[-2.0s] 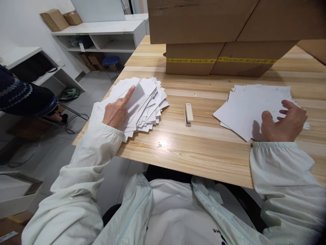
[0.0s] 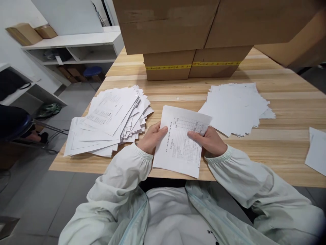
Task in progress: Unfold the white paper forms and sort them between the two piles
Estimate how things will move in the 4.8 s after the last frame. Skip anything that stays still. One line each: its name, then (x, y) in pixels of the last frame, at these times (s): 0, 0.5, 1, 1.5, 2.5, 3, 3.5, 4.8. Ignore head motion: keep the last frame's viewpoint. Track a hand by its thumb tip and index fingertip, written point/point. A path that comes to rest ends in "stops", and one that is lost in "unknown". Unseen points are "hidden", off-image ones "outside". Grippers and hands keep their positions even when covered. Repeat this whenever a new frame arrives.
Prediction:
white printed form sheets: (181, 141) (178, 136) (179, 137) (179, 137) (177, 133) (190, 135) (185, 135) (201, 128)
left hand: (171, 124)/(173, 119) (168, 125)/(171, 119) (169, 126)/(172, 121) (168, 125)/(171, 120) (162, 121)/(168, 119) (162, 121)/(168, 120) (166, 122)/(174, 125) (182, 129)/(187, 128)
right hand: (190, 131)/(186, 125) (194, 126)/(205, 105) (197, 124)/(204, 108) (197, 125)/(203, 110) (231, 109)/(218, 117) unknown

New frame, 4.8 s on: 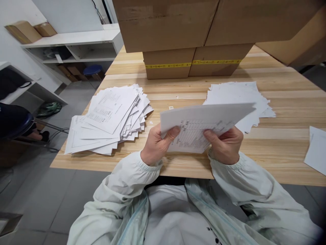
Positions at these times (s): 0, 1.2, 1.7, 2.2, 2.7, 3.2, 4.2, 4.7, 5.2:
white printed form sheets: (199, 127) (193, 157) (191, 153) (187, 155) (177, 144) (241, 104) (235, 109) stops
white printed form sheets: (111, 110) (111, 110) (111, 110) (111, 110) (111, 110) (111, 110) (140, 122) (156, 150) (162, 151)
left hand: (180, 128)/(185, 127) (173, 146)/(174, 142) (173, 140)/(177, 136) (173, 139)/(174, 134) (157, 142)/(155, 144) (122, 123)/(121, 118) (145, 145)/(143, 152) (171, 160)/(164, 167) (169, 163)/(166, 168)
right hand: (203, 131)/(206, 126) (198, 141)/(200, 127) (202, 112)/(202, 103) (154, 108)/(153, 105) (204, 139)/(195, 141) (235, 107)/(247, 100) (187, 131)/(181, 124) (176, 141)/(168, 127) (176, 142)/(168, 129)

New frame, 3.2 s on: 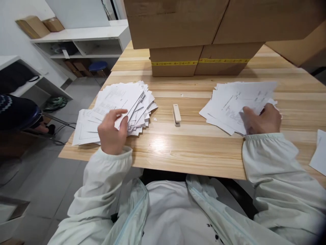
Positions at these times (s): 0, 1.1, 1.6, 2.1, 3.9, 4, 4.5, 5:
white printed form sheets: (247, 103) (241, 107) stops
white printed form sheets: (116, 102) (148, 117) (161, 144) (166, 145) (181, 145) (180, 145) (175, 145) (172, 142)
left hand: (129, 118)/(128, 113) (150, 139)/(148, 146) (175, 154)/(168, 162) (172, 158)/(169, 163) (154, 141)/(168, 129) (162, 139)/(166, 129) (157, 139)/(163, 132) (149, 131)/(162, 128)
right hand: (241, 107)/(254, 100) (192, 128)/(185, 121) (180, 137)/(173, 124) (180, 138)/(172, 125) unknown

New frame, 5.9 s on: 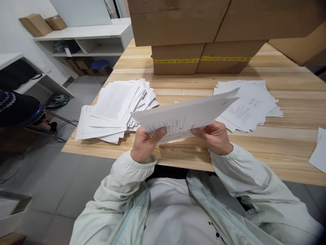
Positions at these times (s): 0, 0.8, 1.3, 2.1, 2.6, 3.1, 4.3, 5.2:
white printed form sheets: (183, 119) (190, 128) (199, 160) (198, 147) (200, 145) (214, 121) (199, 136) (195, 168)
left hand: (169, 127)/(169, 124) (180, 125)/(181, 129) (179, 149)/(179, 141) (180, 135)/(181, 130) (183, 137)/(183, 127) (179, 141)/(175, 138) (173, 134)/(169, 130) (187, 145)/(183, 136)
right hand: (190, 131)/(189, 126) (202, 126)/(199, 125) (203, 138)/(207, 122) (210, 119)/(210, 110) (215, 136)/(214, 130) (227, 128)/(229, 125) (208, 141)/(211, 138) unknown

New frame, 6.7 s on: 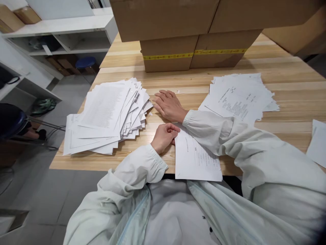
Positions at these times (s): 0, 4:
white printed form sheets: (197, 157) (243, 101)
white form with dense table: (103, 107) (129, 102)
left hand: (177, 135)/(179, 132) (128, 128)/(127, 135)

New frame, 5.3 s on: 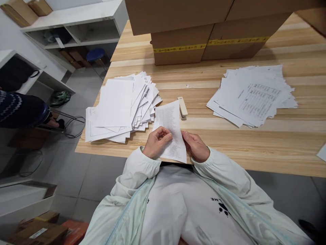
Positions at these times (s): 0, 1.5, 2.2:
white form with dense table: (171, 131) (184, 146) (183, 150)
left hand: (174, 135)/(169, 136) (175, 130)/(172, 135) (178, 130)/(176, 134)
right hand: (183, 132)/(169, 137) (188, 127)/(194, 106) (182, 126)/(179, 116)

